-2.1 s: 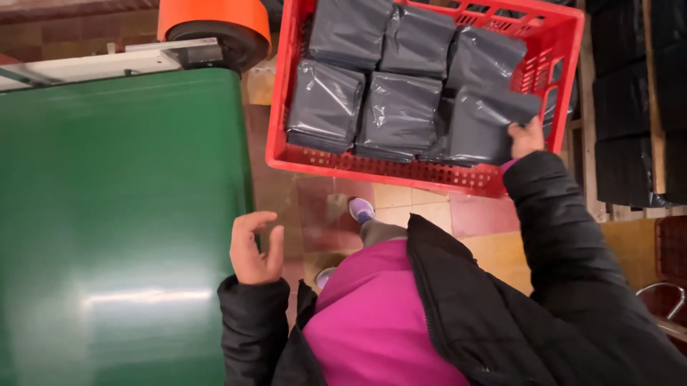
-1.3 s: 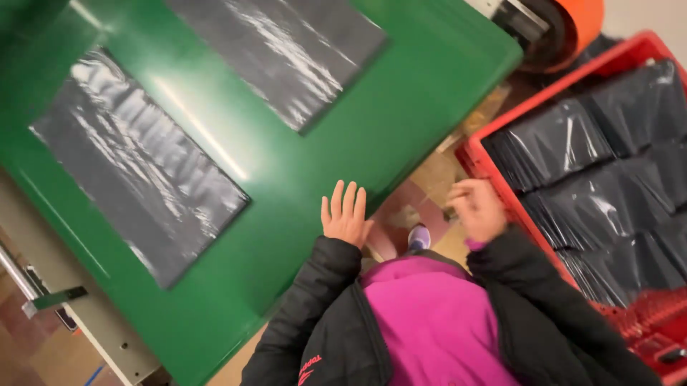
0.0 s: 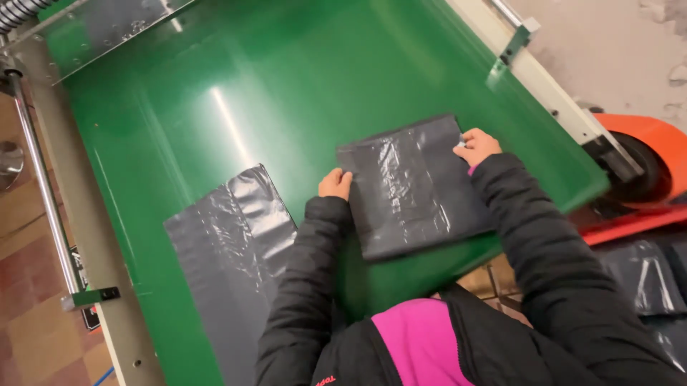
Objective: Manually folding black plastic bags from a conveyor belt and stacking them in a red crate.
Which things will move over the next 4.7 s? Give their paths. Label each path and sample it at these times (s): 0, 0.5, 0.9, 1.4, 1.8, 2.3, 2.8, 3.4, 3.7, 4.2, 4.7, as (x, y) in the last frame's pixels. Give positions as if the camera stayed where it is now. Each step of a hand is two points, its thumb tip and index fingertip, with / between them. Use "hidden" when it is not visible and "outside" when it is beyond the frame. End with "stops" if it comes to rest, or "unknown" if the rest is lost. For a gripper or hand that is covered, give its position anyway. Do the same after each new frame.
black plastic bag: (413, 188) (421, 193) (411, 185) (421, 197) (428, 194) (426, 207) (416, 216) (462, 254) stops
black plastic bag: (236, 273) (236, 273) (236, 273) (236, 273) (236, 273) (236, 273) (236, 273) (233, 295) (233, 333) (245, 266) (259, 261)
left hand: (349, 171)/(341, 177) (354, 174)/(342, 173) (418, 200)/(412, 184) (357, 211)/(351, 200) (386, 241)/(385, 240) (405, 227)/(404, 220) (387, 209)/(370, 208) outside outside (179, 281)/(180, 273) (209, 277)/(191, 264)
right hand: (454, 149)/(462, 137) (433, 134)/(433, 109) (428, 137)/(427, 131) (468, 214)/(462, 208) (445, 231)/(439, 219) (425, 256)/(415, 243) (439, 239)/(438, 232) (337, 376)/(339, 375) outside (274, 219)/(262, 235) (264, 207)/(262, 194)

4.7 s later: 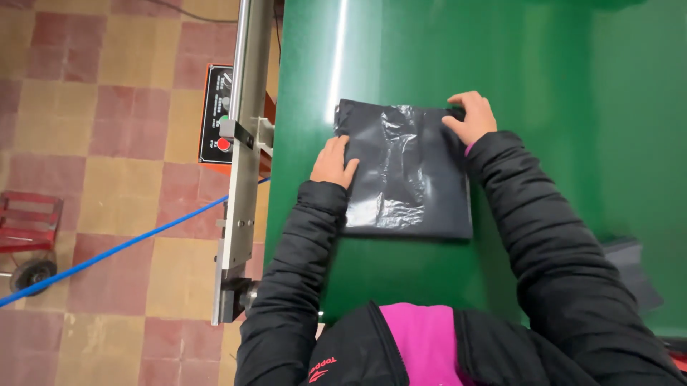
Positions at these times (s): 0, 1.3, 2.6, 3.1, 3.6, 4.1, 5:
black plastic bag: (631, 273) (631, 273) (631, 273) (631, 228) (618, 216) (672, 295) outside
black plastic bag: (404, 172) (439, 217) (488, 187) (675, 240) (650, 224) outside outside
left hand: (355, 161)/(345, 137) (371, 215)/(347, 183) (481, 167)/(476, 157) (665, 204)/(648, 191) (657, 202)/(638, 186) outside outside
right hand: (445, 118)/(452, 102) (468, 237)/(466, 232) (475, 217)/(471, 204) outside (683, 249)/outside outside outside

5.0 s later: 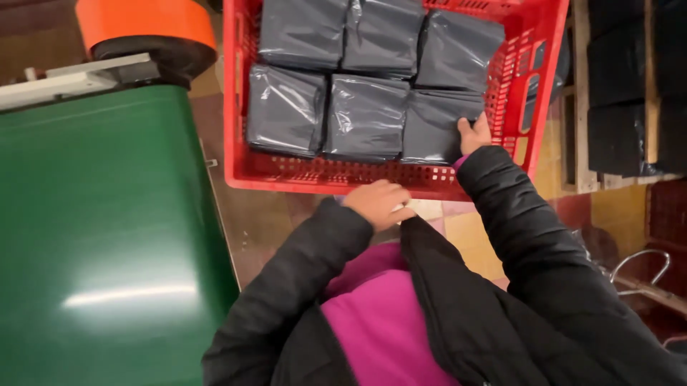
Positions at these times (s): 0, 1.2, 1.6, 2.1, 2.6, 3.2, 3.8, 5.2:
black plastic bag: (442, 125) (431, 117) stops
black plastic bag: hidden (107, 291) (107, 291) (95, 302) (93, 298) (109, 296) (69, 353) (64, 343)
left hand: (410, 214)/(404, 206) (438, 213)/(440, 198) (230, 358)/(202, 354) (155, 380)/(134, 375) outside outside outside/(60, 382) (68, 338)/(77, 347)
right hand: (460, 117)/(465, 101) (415, 137)/(413, 121) (228, 311)/(221, 302) (180, 341)/(160, 338) (74, 261)/(65, 257) outside outside (109, 297)/(111, 298)

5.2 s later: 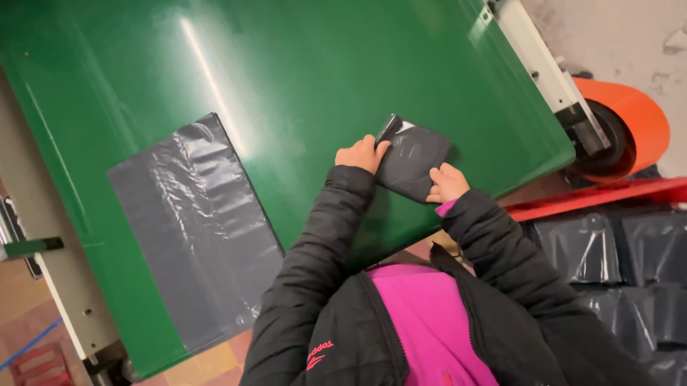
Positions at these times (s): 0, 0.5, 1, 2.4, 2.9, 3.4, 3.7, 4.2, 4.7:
black plastic bag: (413, 159) (402, 168) (350, 239) stops
black plastic bag: (196, 231) (196, 231) (196, 231) (259, 239) (264, 237) (257, 236) (252, 246) (294, 237) (303, 229)
left hand: (389, 143)/(371, 148) (369, 166)/(358, 167) (225, 335)/(225, 340) (191, 255)/(177, 246) (196, 247)/(173, 239) (153, 259)/(187, 239) (204, 315)/(185, 300) (251, 268)/(262, 264) (264, 239)/(252, 234)
right hand: (433, 168)/(425, 166) (377, 190)/(376, 157) (373, 296)/(370, 295) (254, 190)/(249, 170) (260, 190)/(262, 174) (264, 253)/(255, 252) (279, 271)/(271, 267) (286, 302)/(265, 294) (311, 255)/(318, 249)

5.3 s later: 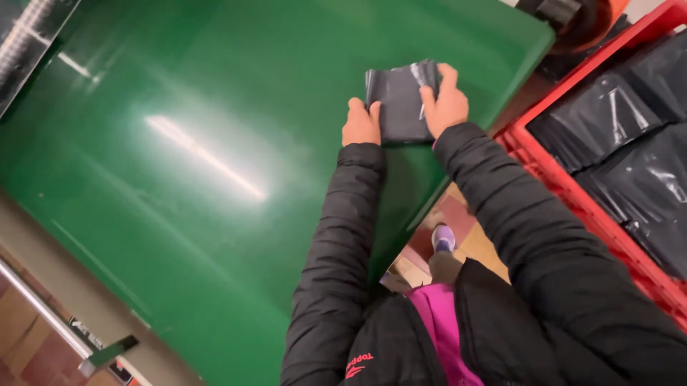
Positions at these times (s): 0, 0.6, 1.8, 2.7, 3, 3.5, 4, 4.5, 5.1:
black plastic bag: (407, 102) (607, 159) hidden hidden hidden hidden hidden hidden hidden
black plastic bag: (401, 104) (498, 155) outside (608, 261) stops
black plastic bag: hidden hidden (318, 141) (318, 141) (323, 150) (326, 170) (333, 141) (328, 146) (313, 163)
left hand: (377, 102)/(361, 108) (485, 153)/(482, 137) (632, 318)/(622, 306) (427, 247)/(425, 235) (364, 251)/(367, 231) (330, 244)/(328, 237) (248, 155)/(245, 167) (242, 157)/(240, 165) (237, 201)/(265, 180)
right hand: (425, 87)/(443, 64) (523, 142)/(598, 87) outside (434, 227)/(425, 215) (399, 197)/(376, 209) (423, 156)/(418, 136) (325, 88)/(332, 66) (298, 90)/(292, 74) (328, 154)/(317, 153)

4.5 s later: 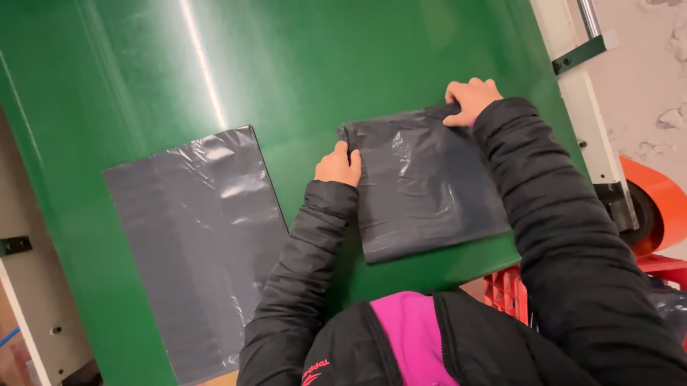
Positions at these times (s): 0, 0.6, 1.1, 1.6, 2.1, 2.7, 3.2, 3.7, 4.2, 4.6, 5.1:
black plastic bag: (424, 184) (412, 191) (413, 192) (418, 193) (421, 187) (495, 206) stops
black plastic bag: (199, 249) (199, 249) (199, 249) (199, 249) (199, 249) (199, 249) (242, 297) (274, 222) (271, 206) (266, 206) (257, 232)
left hand: (358, 151)/(347, 156) (321, 190)/(359, 185) (382, 275)/(384, 264) (407, 213)/(403, 229) (404, 193)/(387, 195) (228, 361)/(228, 354) outside (156, 262)/(187, 257) (195, 221)/(185, 212) (231, 217)/(221, 200) (171, 265)/(163, 246)
right hand: (447, 121)/(451, 102) (472, 220)/(466, 214) (477, 251)/(470, 243) (425, 272)/(415, 261) (445, 234)/(437, 220) (344, 378)/(348, 373) outside (302, 199)/(292, 212) (265, 161)/(259, 136) (254, 163)/(253, 152) (271, 261)/(262, 258)

